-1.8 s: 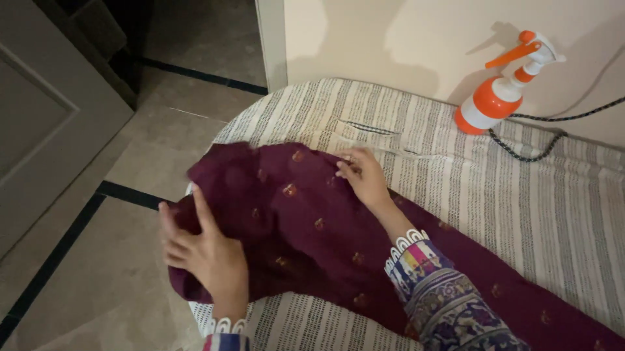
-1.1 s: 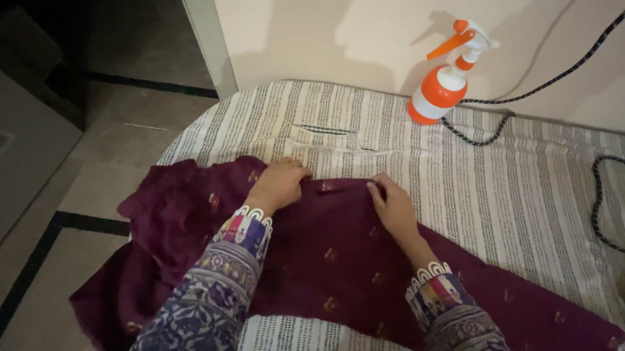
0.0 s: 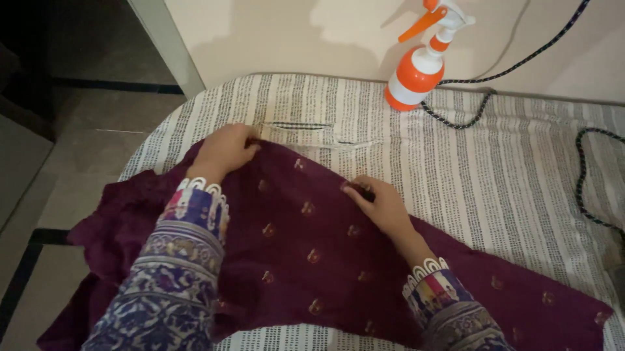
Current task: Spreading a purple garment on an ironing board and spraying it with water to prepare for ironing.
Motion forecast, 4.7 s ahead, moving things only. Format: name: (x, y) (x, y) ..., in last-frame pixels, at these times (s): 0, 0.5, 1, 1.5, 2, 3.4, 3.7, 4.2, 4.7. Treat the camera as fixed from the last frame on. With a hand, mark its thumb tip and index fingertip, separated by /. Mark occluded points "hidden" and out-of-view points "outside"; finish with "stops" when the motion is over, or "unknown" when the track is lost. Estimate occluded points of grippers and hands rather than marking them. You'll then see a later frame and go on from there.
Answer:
purple garment with gold motifs: (288, 249) (282, 254) (310, 279) (305, 299) (309, 295) (330, 291) (345, 278) (308, 270) (289, 264)
left hand: (259, 152)/(257, 142) (340, 259)/(350, 243) outside/(302, 342) outside outside (399, 314)/(387, 268) (448, 326)/(450, 286) (382, 240)/(376, 204) (282, 208)/(273, 175)
right hand: (349, 189)/(355, 182) (471, 266)/(483, 250) outside outside outside outside/(609, 330) (474, 332)/(476, 294) (459, 292)/(486, 262) (341, 248)/(356, 214)

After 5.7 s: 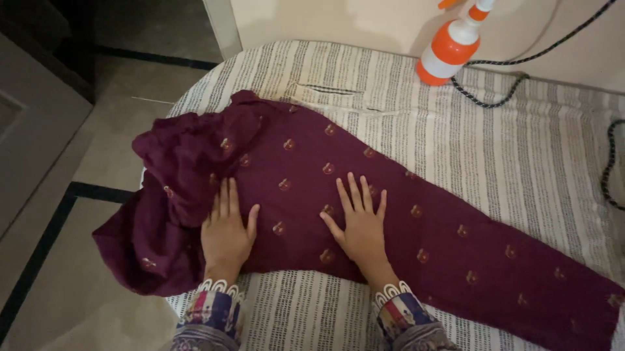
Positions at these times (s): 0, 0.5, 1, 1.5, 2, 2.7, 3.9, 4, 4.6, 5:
purple garment with gold motifs: (303, 200) (306, 201) (298, 205) (310, 207) (310, 202) (342, 201) (333, 200) (325, 195) (314, 199) (314, 198)
left hand: (255, 207)/(228, 179) (278, 233)/(257, 205) (412, 257)/(425, 236) (463, 234)/(472, 204) (483, 246)/(489, 222) (545, 327)/(564, 302) (464, 275)/(474, 245) (426, 253)/(430, 219) (342, 189)/(332, 155) (323, 141)/(311, 112)
right hand: (323, 215)/(340, 179) (361, 228)/(383, 197) (476, 242)/(495, 227) (498, 237)/(518, 219) (499, 243)/(515, 223) (600, 346)/outside (545, 312)/(581, 301) (548, 312)/(587, 303) (483, 247)/(516, 235) (378, 204)/(402, 172)

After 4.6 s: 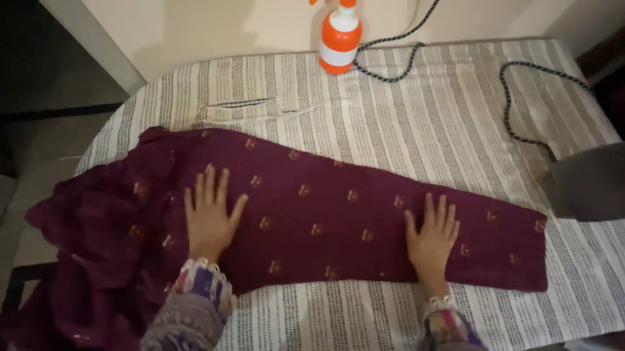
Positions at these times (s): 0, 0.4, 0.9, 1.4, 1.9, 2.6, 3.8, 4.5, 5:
orange and white spray bottle: (341, 35) (341, 35) (341, 35) (341, 35) (328, 47) (286, 151) (291, 229) (196, 255) (186, 280)
left hand: (252, 201)/(233, 171) (224, 159)/(203, 134) (213, 100)/(209, 98) (252, 35)/(251, 33) (281, 19)/outside (306, 106)/(320, 71) (313, 246)/(269, 170) (242, 212)/(254, 230) (264, 256)/(245, 280)
right hand: (400, 214)/(425, 194) (293, 204)/(306, 168) (316, 135)/(322, 118) (313, 51)/(353, 38) (301, 47)/(330, 22) (264, 169)/(295, 129) (258, 285)/(299, 234) (354, 267)/(364, 254) (406, 279)/(432, 256)

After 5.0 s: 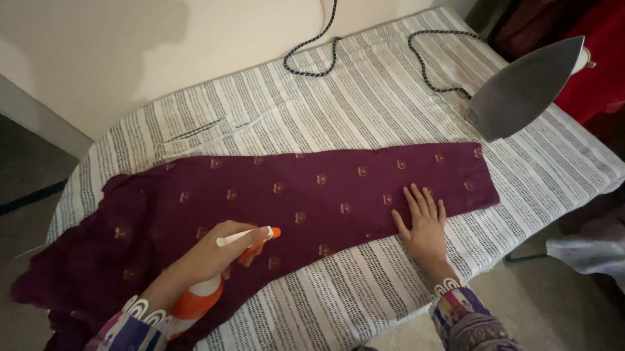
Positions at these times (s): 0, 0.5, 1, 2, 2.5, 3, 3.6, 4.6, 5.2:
orange and white spray bottle: (202, 288) (201, 291) (196, 288) (256, 275) (283, 269) (308, 257) (290, 264) (226, 319) outside
left hand: (265, 228)/(256, 257) (277, 241)/(274, 262) (262, 230)/(256, 257) (306, 219)/(294, 250) (336, 227)/(334, 251) (355, 210)/(345, 236) (331, 202)/(330, 230) (272, 236)/(267, 271) (226, 258)/(235, 292)
right hand: (394, 214)/(408, 187) (395, 215)/(408, 190) (395, 214)/(409, 192) (433, 211)/(456, 191) (458, 209)/(474, 192) (466, 210)/(481, 192) (464, 210)/(479, 191) (402, 190)/(407, 170) (376, 194)/(383, 165)

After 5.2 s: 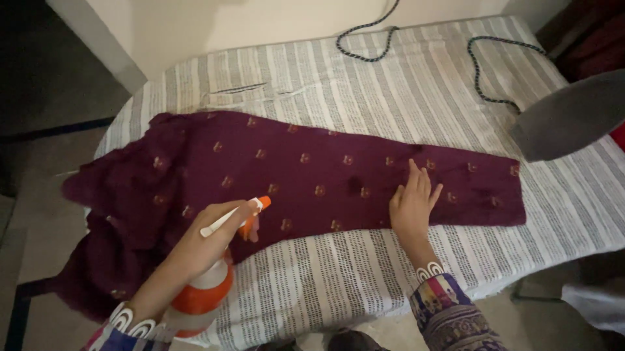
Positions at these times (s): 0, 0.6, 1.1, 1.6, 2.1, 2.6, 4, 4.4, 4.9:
orange and white spray bottle: (206, 278) (160, 326) (140, 327) (127, 329) (137, 347) outside (205, 216) (235, 199) (233, 198)
left hand: (251, 203)/(251, 236) (214, 251)/(230, 259) (191, 238)/(202, 260) (162, 230)/(170, 262) (177, 247)/(189, 272) (125, 251)/(140, 281) (206, 149)/(239, 154) (238, 141)/(259, 161) (241, 133)/(262, 159)
right hand: (400, 188)/(414, 161) (376, 183)/(386, 154) (360, 178)/(365, 150) (336, 181)/(324, 159) (329, 182)/(315, 161) (319, 183)/(303, 163) (248, 231)/(246, 187) (278, 137)/(272, 119) (275, 134)/(267, 128)

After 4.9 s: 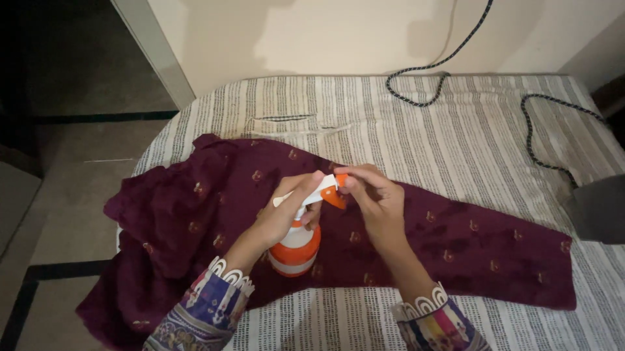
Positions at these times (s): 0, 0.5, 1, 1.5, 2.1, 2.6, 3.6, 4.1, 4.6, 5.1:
orange and white spray bottle: (296, 239) (296, 237) (290, 234) (299, 241) (310, 236) (300, 235) (295, 227) (302, 233) (300, 229) (240, 261)
left hand: (318, 175)/(329, 202) (315, 171)/(326, 197) (306, 161)/(324, 194) (324, 172)/(336, 194) (332, 174)/(343, 189) (324, 170)/(339, 182) (319, 150)/(333, 182) (332, 158)/(341, 190) (319, 157)/(334, 182) (318, 201)/(310, 231)
right hand: (348, 179)/(340, 171) (345, 178)/(339, 174) (345, 184)/(337, 163) (356, 169)/(345, 153) (355, 161)/(370, 154) (353, 163)/(353, 154) (360, 165)/(359, 150) (369, 162)/(372, 152) (397, 165)/(372, 165) (444, 184)/(420, 185)

